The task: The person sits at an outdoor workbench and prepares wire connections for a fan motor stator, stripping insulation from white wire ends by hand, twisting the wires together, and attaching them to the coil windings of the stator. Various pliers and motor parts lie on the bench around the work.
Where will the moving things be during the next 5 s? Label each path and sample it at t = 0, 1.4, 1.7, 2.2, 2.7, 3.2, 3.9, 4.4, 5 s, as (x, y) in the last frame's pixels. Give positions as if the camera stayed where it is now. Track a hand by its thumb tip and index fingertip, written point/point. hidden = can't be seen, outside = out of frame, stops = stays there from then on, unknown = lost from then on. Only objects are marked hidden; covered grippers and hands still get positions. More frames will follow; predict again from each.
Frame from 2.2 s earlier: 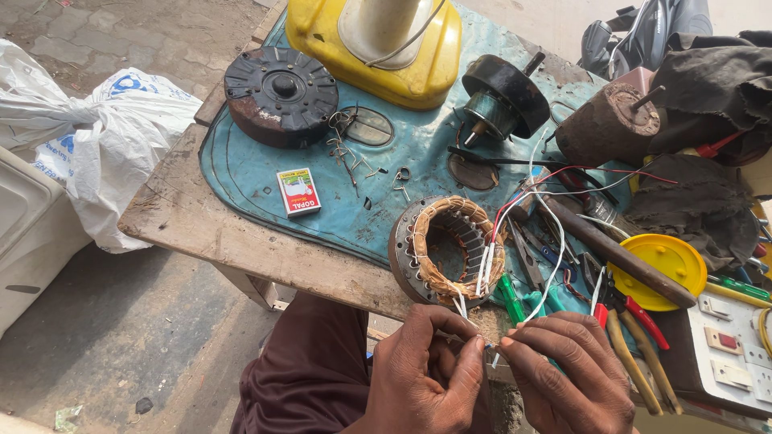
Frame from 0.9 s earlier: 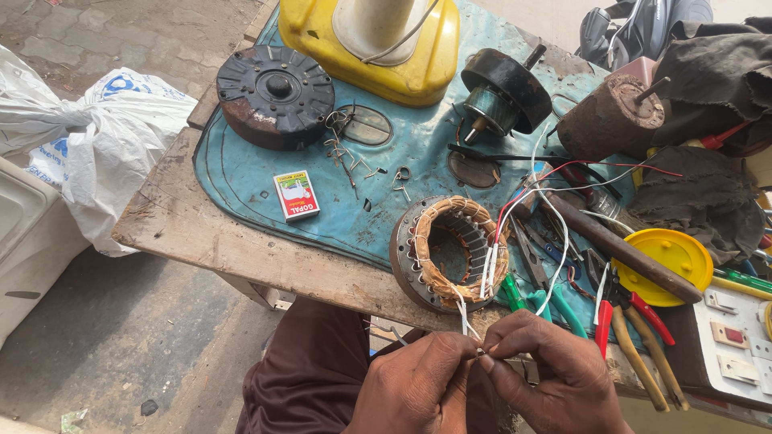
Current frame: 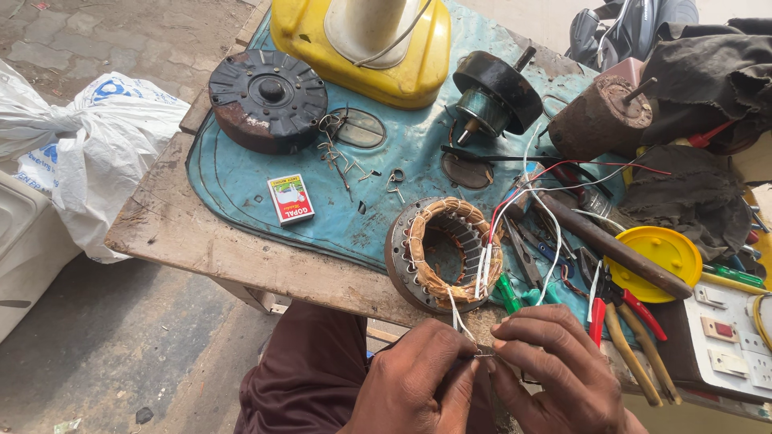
left hand: (470, 369)/(471, 352) (463, 370)/(469, 351) (461, 371)/(465, 348) (470, 360)/(461, 348) (463, 359)/(454, 350) (465, 359)/(450, 349) (466, 358)/(447, 345) (465, 359)/(442, 345) (464, 359)/(441, 343)
right hand: (488, 364)/(502, 345) (488, 367)/(486, 345) (489, 369)/(487, 352) (487, 369)/(487, 345) (506, 380)/(489, 354) (485, 356)/(487, 355) (498, 376)/(489, 351) (490, 363)/(497, 336) (479, 361)/(482, 355)

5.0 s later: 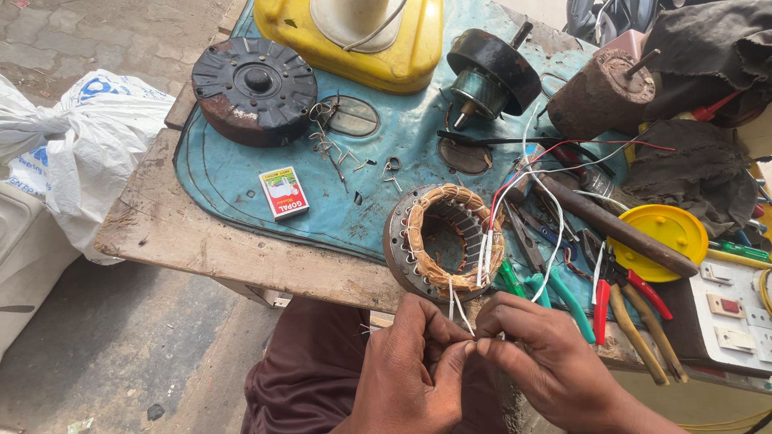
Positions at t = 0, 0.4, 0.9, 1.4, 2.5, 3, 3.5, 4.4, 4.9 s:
white stator lead wire: (463, 316) (461, 314) (457, 310) (457, 313) (453, 308) (453, 307) (452, 309) (436, 310) (443, 307)
left hand: (468, 345)/(444, 331) (464, 347)/(437, 330) (459, 342)/(437, 326) (461, 343)/(434, 322) (460, 337)/(427, 321) (458, 336)/(428, 321) (459, 340)/(424, 322) (438, 337)/(406, 321) (447, 332)/(411, 319)
right hand: (483, 347)/(486, 341) (490, 367)/(502, 332) (492, 365)/(480, 330) (491, 340)/(484, 334) (476, 342)/(477, 334) (491, 361)/(490, 332) (487, 349)/(481, 341) (533, 338)/(553, 310) (582, 322)/(628, 268)

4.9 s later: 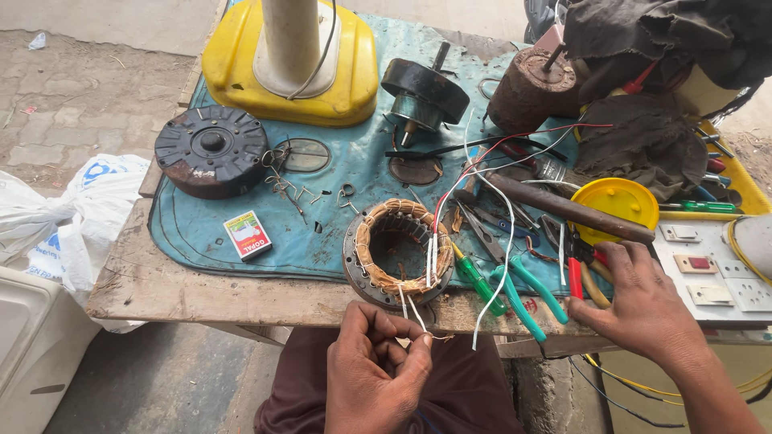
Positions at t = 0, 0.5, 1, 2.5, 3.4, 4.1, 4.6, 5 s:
red-handled wire cutters: (583, 259) (556, 386) (491, 400) (458, 380) (451, 379) (447, 381) (447, 381) (490, 366)
right hand: (571, 307)/(605, 247) (585, 363)/(535, 349) (488, 401)/(463, 385) (446, 408)/(426, 350) (425, 395)/(433, 331) (435, 409)/(419, 351) (430, 402)/(416, 373) (467, 389)/(469, 363)

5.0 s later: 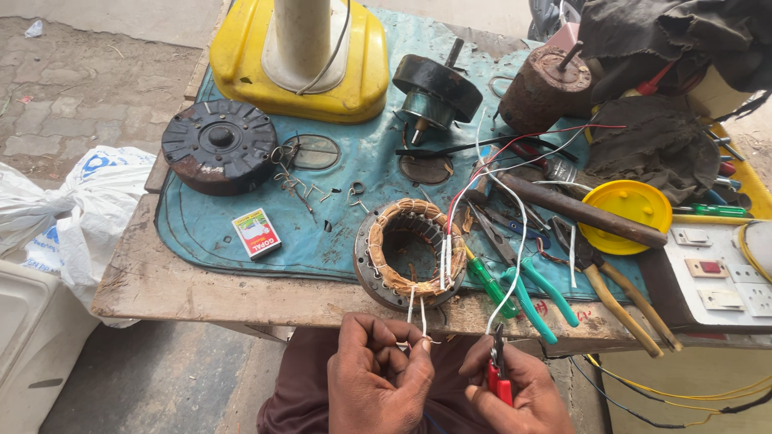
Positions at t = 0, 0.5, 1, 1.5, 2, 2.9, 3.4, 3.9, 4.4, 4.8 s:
red-handled wire cutters: (498, 368) (578, 252) stops
thin blue wire: (432, 421) (430, 392) (429, 366) (427, 342) (439, 348) (449, 347) (445, 349) (448, 381) (462, 393) (461, 376)
short white insulating sleeve: hidden hidden hidden hidden (438, 395) (462, 397) (448, 393) (462, 376) (476, 358) (488, 343)
left hand: (423, 345)/(387, 342) (419, 339)/(384, 343) (412, 344)/(379, 338) (418, 352)/(394, 336) (431, 354)/(419, 329) (432, 353)/(435, 327) (432, 353)/(431, 331) (432, 350)/(432, 330) (432, 356)/(437, 332) (438, 348)/(435, 312)
right hand: (473, 390)/(475, 363) (559, 268)/(593, 247) (403, 376)/(418, 358) (424, 366)/(430, 350) (446, 370)/(446, 344) (462, 372)/(452, 331) (445, 370)/(441, 323) (451, 354)/(447, 334) (455, 352)/(452, 334) (466, 347)/(461, 329)

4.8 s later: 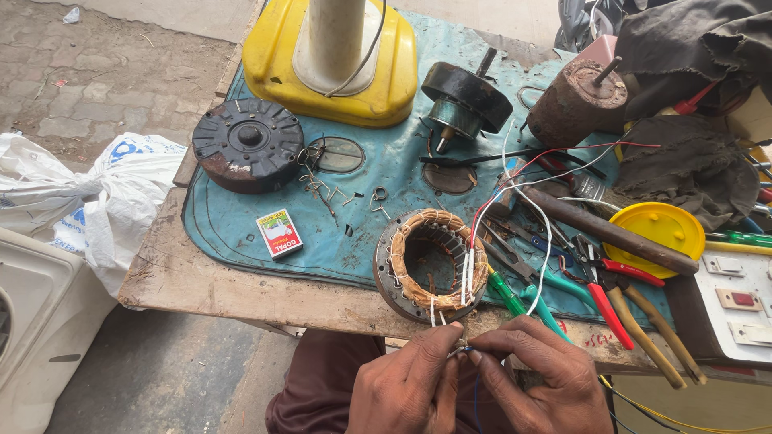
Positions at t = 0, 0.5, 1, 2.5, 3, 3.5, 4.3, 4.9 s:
white stator lead wire: (443, 321) (455, 316) hidden (444, 341) (441, 338) (437, 321) hidden hidden
thin blue wire: (476, 392) (482, 380) (487, 384) (510, 386) hidden hidden hidden hidden
short white insulating sleeve: (505, 359) (511, 335) (509, 337) (465, 357) (468, 353) stops
left hand: (454, 361)/(454, 325) (446, 342)/(453, 318) (457, 341)/(465, 308) (436, 351)/(450, 340) (441, 350)/(449, 329) (451, 359)/(452, 344) (433, 360)/(455, 338) (432, 366)/(448, 350)
right hand: (482, 362)/(478, 343) (482, 337)/(478, 318) (480, 336)/(473, 320) (485, 378)/(484, 359) (489, 372)/(494, 351) (494, 371)/(492, 344) (492, 362)/(492, 342) (486, 360)/(490, 349)

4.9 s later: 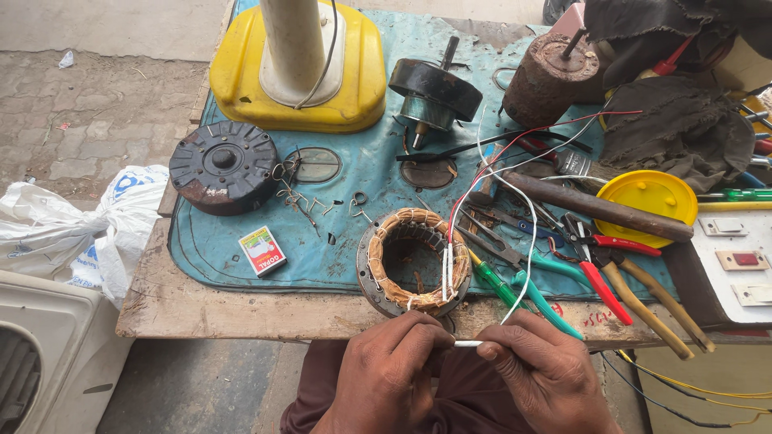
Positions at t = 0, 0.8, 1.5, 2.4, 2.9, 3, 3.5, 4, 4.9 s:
thin blue wire: hidden hidden hidden hidden (522, 351) (522, 351) (503, 365) (484, 379) (497, 370)
short white insulating sleeve: (468, 344) (464, 344) (469, 336) (467, 334) (473, 336) (474, 337) (478, 334) (500, 341) (485, 338)
left hand: (429, 362)/(442, 345) (433, 360)/(440, 336) (446, 361)/(446, 338) (432, 370)/(452, 331) (439, 360)/(453, 332) (441, 360)/(456, 330) (450, 361)/(463, 337) (457, 357)/(463, 337) (454, 358)/(467, 327)
right hand: (484, 350)/(487, 339) (476, 354)/(478, 334) (482, 344)/(485, 332) (478, 338)/(483, 322) (485, 343)/(488, 325) (484, 343)/(490, 325) (486, 341)/(493, 327) (489, 350)/(492, 331) (503, 348)/(498, 326)

